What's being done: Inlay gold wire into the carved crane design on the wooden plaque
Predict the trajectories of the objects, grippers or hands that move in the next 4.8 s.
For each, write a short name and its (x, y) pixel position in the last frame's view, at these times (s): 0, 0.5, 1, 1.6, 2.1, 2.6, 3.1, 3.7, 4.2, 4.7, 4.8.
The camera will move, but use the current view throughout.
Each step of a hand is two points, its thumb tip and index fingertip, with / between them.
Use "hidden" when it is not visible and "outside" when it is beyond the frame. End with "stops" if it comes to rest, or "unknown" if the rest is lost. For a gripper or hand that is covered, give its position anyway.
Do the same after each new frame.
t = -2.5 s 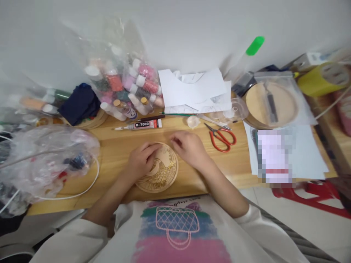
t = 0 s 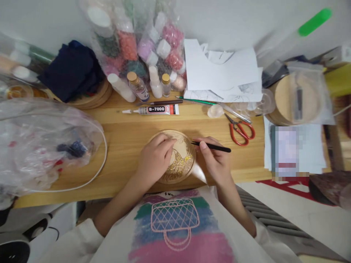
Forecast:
black tweezers: (212, 146) (210, 150) (206, 149) (199, 145) (198, 143) (197, 145) (198, 145) (198, 145) (196, 144) (196, 140) (195, 140)
thin gold wire: hidden hidden (124, 176) (120, 183) (118, 182) (119, 170) (115, 172) hidden hidden (107, 177) hidden
left hand: (173, 144)/(178, 142) (176, 146)/(178, 150) (173, 148)/(176, 153) (174, 148)/(176, 152) (174, 148)/(177, 151) (170, 148)/(176, 149) (168, 148)/(172, 147) (171, 153)/(180, 145) (171, 152)/(181, 145) (166, 148)/(179, 145) (167, 150)/(179, 145)
right hand: (200, 144)/(192, 141) (198, 147)/(192, 144) (194, 147)/(191, 144) (190, 142)/(186, 143) (189, 141)/(185, 143) (188, 143)/(183, 143) (189, 142)/(184, 143) (189, 143)/(183, 142) (186, 143)/(182, 144) stops

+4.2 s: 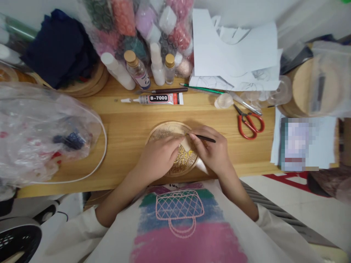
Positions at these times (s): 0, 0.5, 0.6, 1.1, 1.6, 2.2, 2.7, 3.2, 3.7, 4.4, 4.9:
black tweezers: (202, 137) (202, 133) (202, 133) (211, 133) (206, 135) (201, 133) (200, 128) (217, 135) (217, 138) (206, 138) (204, 138)
thin gold wire: hidden (107, 171) hidden hidden hidden hidden hidden hidden hidden (136, 195) (151, 184)
left hand: (174, 145)/(185, 138) (169, 140)/(182, 138) (170, 143)/(183, 138) (172, 144)/(183, 138) (172, 143)/(183, 138) (175, 146)/(181, 139) (174, 146)/(184, 139) (181, 144)/(189, 140) (188, 152)/(192, 149) (185, 150)/(180, 164) (187, 151)/(182, 161)
right hand: (191, 135)/(186, 136) (190, 134)/(186, 136) (191, 133)/(186, 136) (199, 131)/(194, 133) (194, 133)/(189, 135) (190, 132)/(187, 135) (187, 128)/(188, 134) (205, 133)/(198, 138) (196, 145)/(196, 145) (191, 142)/(193, 145) (191, 140)/(193, 145)

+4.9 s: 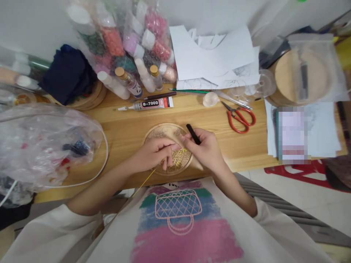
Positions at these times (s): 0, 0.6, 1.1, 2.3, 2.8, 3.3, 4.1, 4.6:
black tweezers: (194, 135) (193, 132) (193, 133) (195, 132) (198, 126) (207, 132) (197, 131) (189, 133)
thin gold wire: (146, 180) (130, 194) (143, 188) hidden hidden hidden hidden hidden
left hand: (178, 148)/(175, 158) (177, 143)/(179, 149) (178, 145)/(175, 159) (176, 151)/(178, 151) (172, 143)/(175, 148) (171, 141)/(173, 145) (162, 137)/(166, 141) (165, 137)/(165, 141)
right hand: (182, 138)/(184, 143) (180, 137)/(182, 140) (176, 143)/(180, 140) (181, 138)/(184, 140) (189, 126)/(194, 134) (212, 121)/(195, 132) (183, 130)/(185, 127) (178, 131)/(176, 129)

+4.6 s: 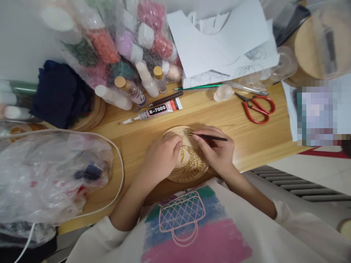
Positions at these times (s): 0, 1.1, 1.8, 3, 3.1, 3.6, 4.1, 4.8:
left hand: (179, 143)/(180, 147) (181, 144)/(188, 141) stops

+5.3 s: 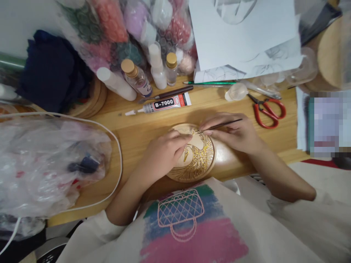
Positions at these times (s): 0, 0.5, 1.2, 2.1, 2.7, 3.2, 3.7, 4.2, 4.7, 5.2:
black tweezers: (220, 125) (223, 136) (219, 153) (210, 152) (209, 152) (209, 148) (209, 147) (209, 149) hidden hidden
thin gold wire: hidden hidden (115, 209) (122, 201) (122, 205) (146, 201) (166, 198) (166, 202) hidden hidden
left hand: (185, 144)/(193, 139) (181, 145)/(190, 143) (184, 156)/(187, 161) (179, 155)/(184, 162) (181, 156)/(182, 164) unknown
right hand: (205, 133)/(201, 134) (206, 143)/(204, 143) (204, 157)/(201, 155) (197, 155)/(194, 156) (197, 155)/(193, 156) (196, 152)/(194, 155) stops

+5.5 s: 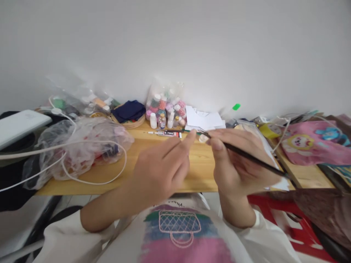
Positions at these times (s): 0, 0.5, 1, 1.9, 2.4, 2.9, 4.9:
black tweezers: (241, 153) (199, 143) (205, 117) (208, 95) (206, 94) (208, 95) (192, 110)
thin gold wire: hidden (147, 185) (152, 150) (187, 94) (186, 94) (187, 93) (149, 142)
left hand: (184, 150)/(202, 134) (176, 154)/(180, 151) (183, 125)/(186, 128) (181, 100)/(186, 96) (183, 101)/(186, 95) (182, 101)/(186, 94) (178, 122)/(175, 131)
right hand: (211, 139)/(208, 137) (187, 142)/(184, 142) (193, 119)/(193, 117) (196, 99)/(195, 86) (193, 102)/(192, 86) (195, 103)/(194, 86) (184, 114)/(185, 117)

